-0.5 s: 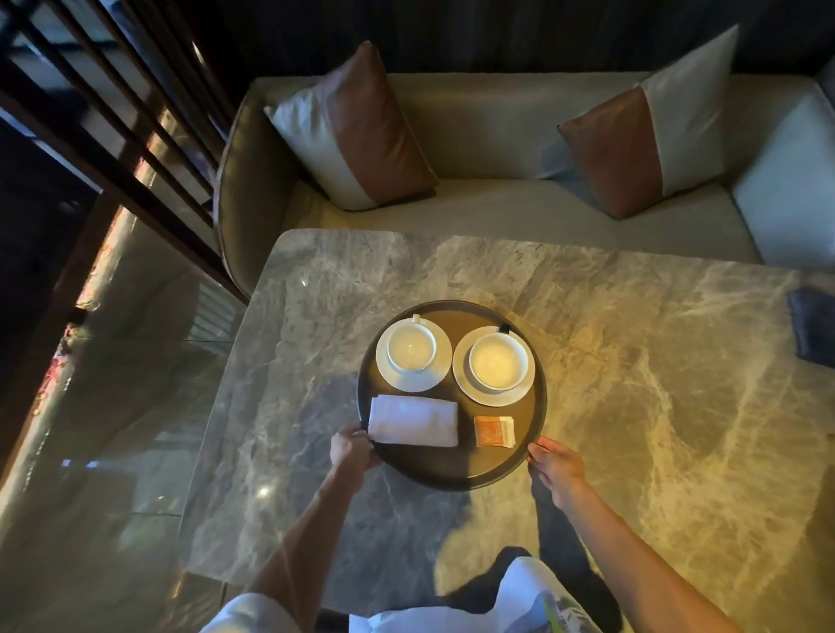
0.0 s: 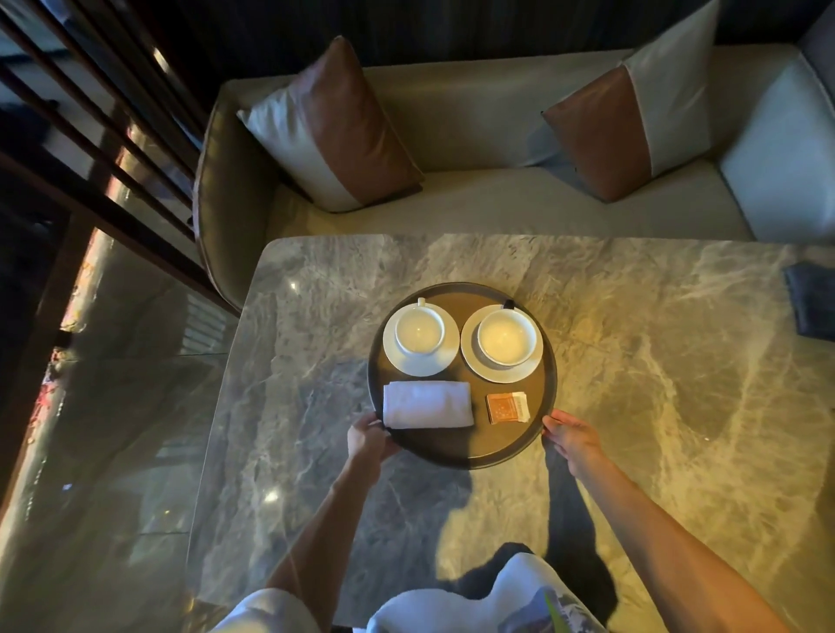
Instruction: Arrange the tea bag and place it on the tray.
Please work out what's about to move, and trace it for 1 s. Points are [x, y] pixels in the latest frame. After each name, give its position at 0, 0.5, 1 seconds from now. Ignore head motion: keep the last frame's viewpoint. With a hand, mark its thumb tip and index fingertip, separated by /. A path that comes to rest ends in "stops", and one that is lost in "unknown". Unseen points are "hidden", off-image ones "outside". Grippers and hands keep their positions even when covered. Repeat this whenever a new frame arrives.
left hand: [383, 437]/[397, 416] [402, 434]/[401, 392] [416, 442]/[400, 395]
right hand: [542, 422]/[549, 414] [488, 423]/[490, 398] [445, 437]/[455, 394]

